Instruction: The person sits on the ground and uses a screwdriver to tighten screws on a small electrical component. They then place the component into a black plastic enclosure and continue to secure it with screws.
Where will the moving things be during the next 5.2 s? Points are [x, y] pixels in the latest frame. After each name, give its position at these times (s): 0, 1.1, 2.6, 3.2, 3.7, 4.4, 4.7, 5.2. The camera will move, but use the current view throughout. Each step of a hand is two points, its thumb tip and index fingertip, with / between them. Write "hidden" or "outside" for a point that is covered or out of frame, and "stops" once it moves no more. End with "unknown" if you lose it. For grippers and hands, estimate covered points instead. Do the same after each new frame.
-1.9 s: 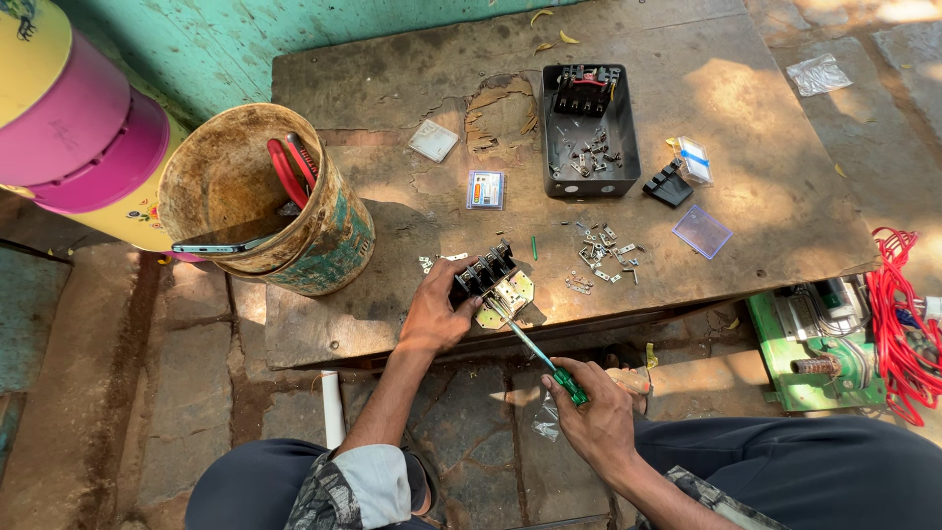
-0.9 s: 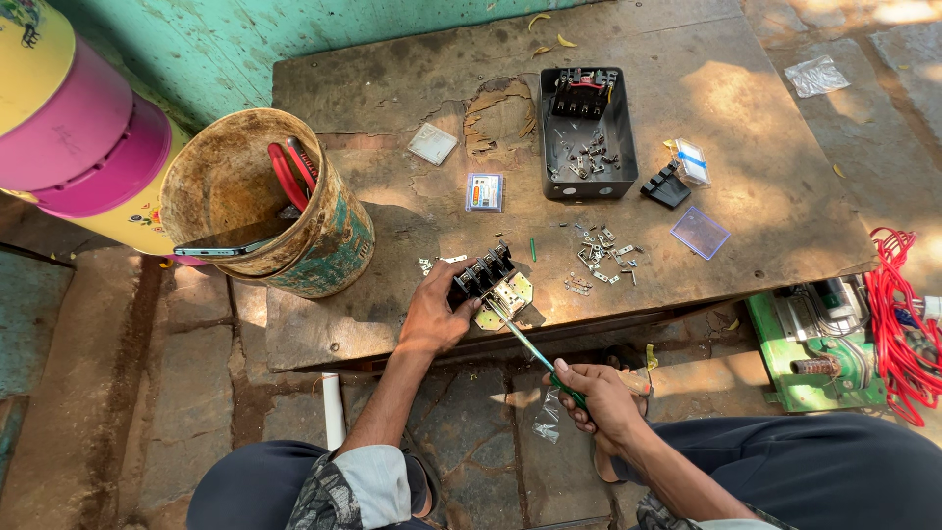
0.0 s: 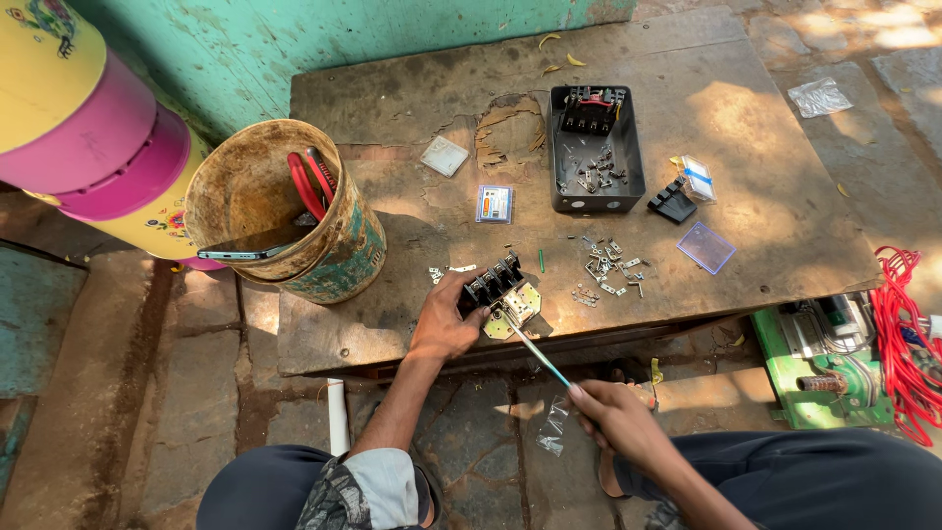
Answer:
green-handled screwdriver: [553, 371] [583, 343] [573, 349] [571, 350] [573, 350] [770, 252] [752, 235] [738, 229]
black contactor with red wires: [590, 109] [590, 109] [590, 109] [590, 109] [590, 109] [590, 109] [590, 109] [577, 124]
left hand: [487, 314]/[483, 272] [494, 311]/[485, 275] [497, 310]/[488, 275] [501, 311]/[491, 274] [499, 314]/[489, 279] [499, 316]/[478, 266] [505, 328]/[495, 277] [519, 324]/[509, 279]
right hand: [573, 390]/[567, 412] [584, 369]/[586, 360] [580, 362]/[567, 383] [576, 365]/[572, 390] [576, 368]/[573, 376] [762, 268]/[773, 261] [738, 252]/[763, 235] [591, 136]/[604, 104]

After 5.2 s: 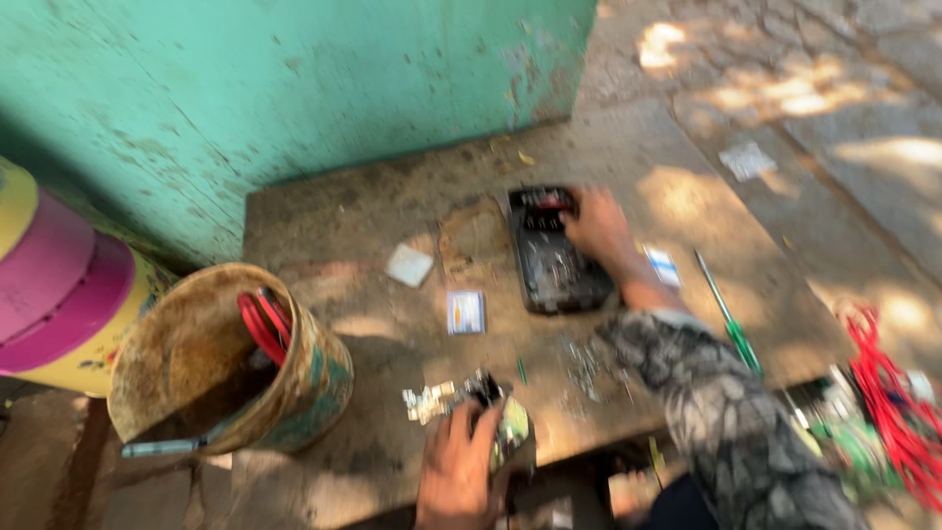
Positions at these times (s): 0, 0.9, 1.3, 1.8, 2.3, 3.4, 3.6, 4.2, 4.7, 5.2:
black terminal component with brass plate: [493, 409] [489, 415] [416, 431] [390, 447] [399, 425] [355, 429] [345, 431] [344, 442] [343, 445] [390, 433]
black plastic enclosure: [559, 252] [559, 252] [557, 246] [591, 264] [598, 255] [576, 262] [549, 365] [533, 487] [536, 396] [506, 393]
black contactor with red wires: [546, 211] [673, 208] stops
bunch of small screws and metal clips: [562, 271] [562, 271] [550, 248] hidden hidden hidden [572, 282] stops
left hand: [517, 457]/[499, 403] [500, 458]/[499, 415] [433, 462]/[416, 434] [407, 483]/[383, 445] [406, 457]/[388, 423] [367, 465]/[342, 434] [360, 469]/[332, 438] [363, 478]/[335, 447] [363, 479]/[337, 448] [405, 466]/[389, 432]
right hand: [561, 216]/[570, 183] [593, 269]/[590, 245] [540, 284]/[547, 289] [657, 290]/[635, 276] [656, 302]/[649, 297] [679, 284]/[661, 290] [603, 363]/[601, 345] outside [509, 513]/[534, 523] [531, 425]/[543, 404]

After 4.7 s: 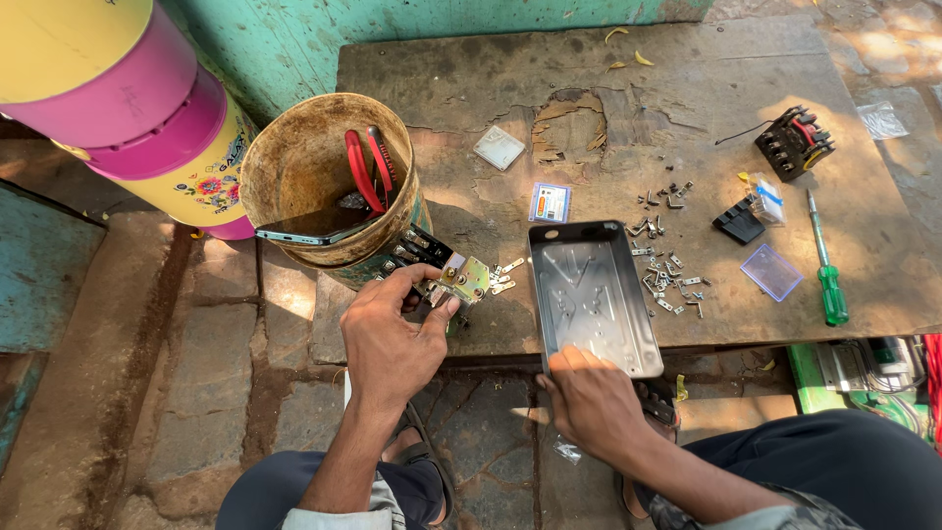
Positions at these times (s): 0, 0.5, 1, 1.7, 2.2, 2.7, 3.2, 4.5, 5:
green-handled screwdriver: [824, 261] [824, 261] [824, 261] [824, 261] [818, 247] [907, 205] [852, 226] [677, 247] [673, 249]
black terminal component with brass plate: [440, 271] [487, 267] [583, 255] [579, 271] [578, 274] [580, 277] [580, 282] stops
black plastic enclosure: [592, 299] [576, 278] stops
left hand: [452, 304]/[435, 272] [494, 299]/[489, 264] [562, 299]/[596, 257] [555, 309]/[587, 278] [557, 310]/[585, 282] [574, 314]/[583, 261] [578, 313]/[579, 275] stops
right hand: [548, 387]/[569, 400] [601, 303]/[613, 291] [657, 257]/[659, 240] [843, 293]/[890, 277] [810, 281]/[836, 290] [907, 209]/[920, 213] [818, 243]/[918, 221] [643, 286]/[673, 248] [634, 284]/[658, 247]

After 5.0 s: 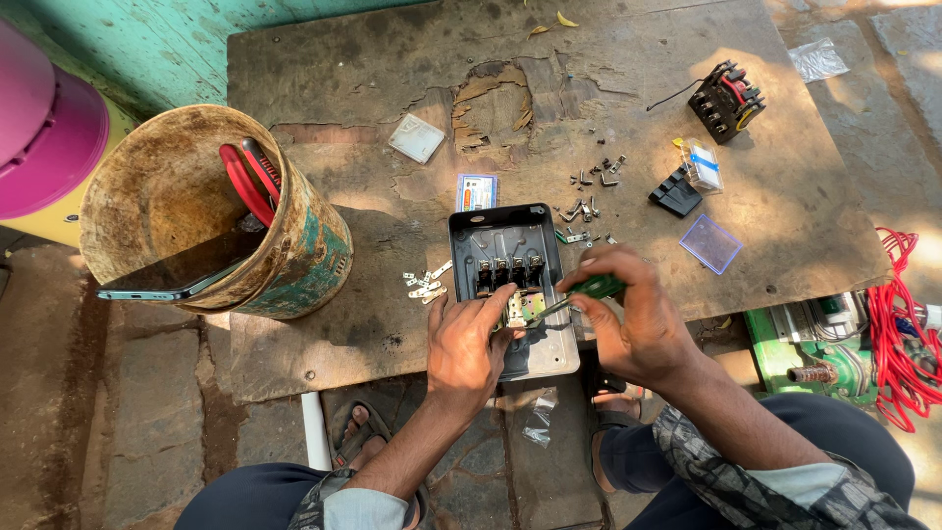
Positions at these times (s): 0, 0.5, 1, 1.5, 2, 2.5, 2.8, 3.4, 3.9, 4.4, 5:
green-handled screwdriver: [577, 296] [557, 286] [556, 308] [565, 302] [577, 286] hidden hidden hidden hidden [553, 289] [578, 291]
left hand: [515, 330]/[509, 285] [512, 325]/[508, 281] [517, 325]/[509, 286] [514, 325]/[512, 284] [516, 324]/[512, 282] [504, 329]/[509, 288] [501, 333]/[507, 286] [508, 332]/[508, 286] [516, 321]/[520, 279] [523, 324]/[515, 276] [495, 343]/[474, 327]
right hand: [571, 298]/[588, 260] [561, 298]/[553, 253] [534, 296]/[535, 241] [542, 294]/[544, 244] [556, 294]/[551, 240] [550, 293]/[549, 245] [559, 292]/[558, 245] [557, 290]/[554, 248] [553, 289]/[545, 252] [553, 289]/[542, 241] [589, 273]/[600, 232]

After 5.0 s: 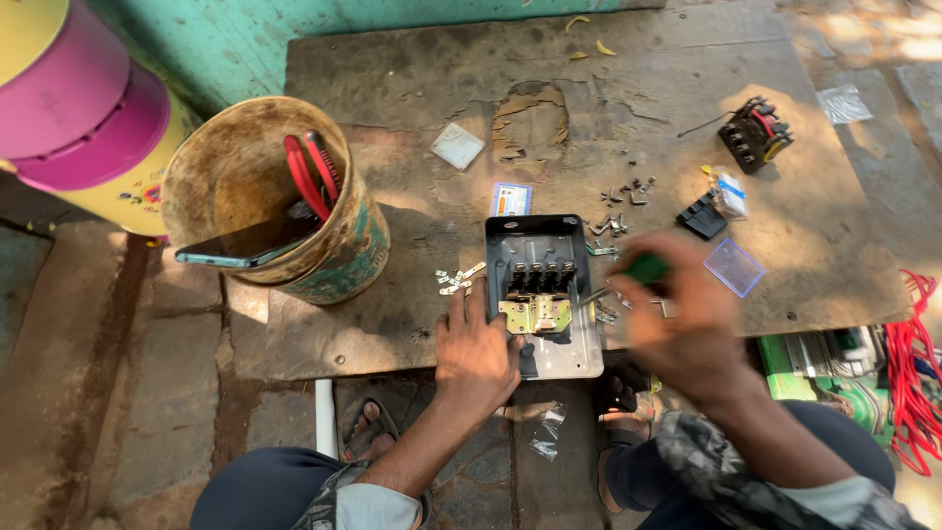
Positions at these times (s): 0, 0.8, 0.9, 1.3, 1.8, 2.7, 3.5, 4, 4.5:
green-handled screwdriver: [626, 277] [544, 260] [544, 261] [557, 253] [535, 264] stops
left hand: [515, 346]/[495, 330] [516, 339]/[497, 328] [517, 340]/[498, 329] [516, 339]/[498, 332] [515, 338]/[498, 327] [539, 282]/[534, 268] [533, 285]/[530, 272] stops
right hand: [617, 280]/[633, 242] [537, 261]/[556, 218] [536, 260]/[555, 218] [542, 254]/[569, 209] [549, 260]/[533, 222] [537, 264]/[527, 212] [537, 271]/[529, 234] [541, 271]/[525, 237] [547, 267]/[521, 224]

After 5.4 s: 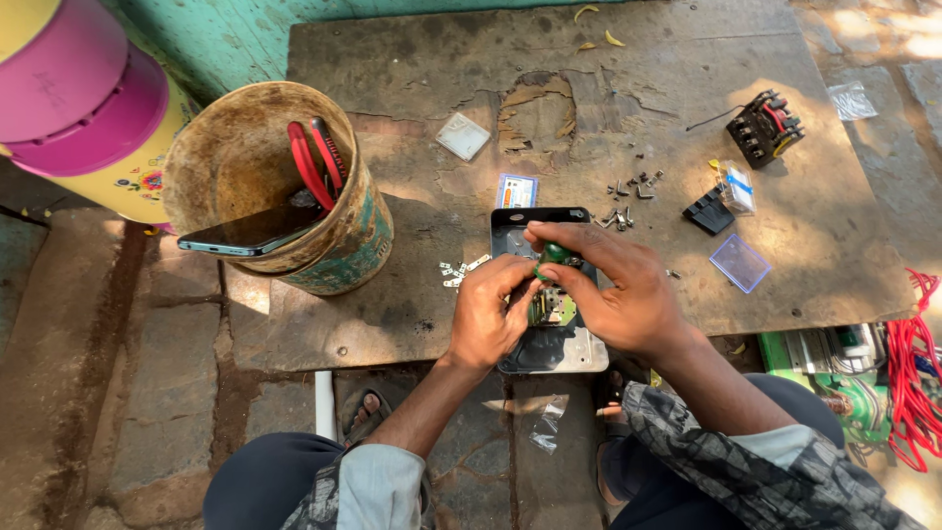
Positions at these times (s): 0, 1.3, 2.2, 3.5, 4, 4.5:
green-handled screwdriver: [548, 265] [551, 266] [537, 268] hidden [526, 256] [525, 258]
left hand: [542, 282]/[545, 264] [538, 285]/[544, 268] [535, 282]/[543, 265] [574, 275]/[573, 238] [548, 273]/[542, 278] [552, 274]/[556, 273]
right hand: [548, 271]/[537, 223] [540, 278]/[543, 230] [540, 272]/[529, 222] [526, 245]/[523, 218] [535, 264]/[532, 231] [535, 261]/[533, 234]

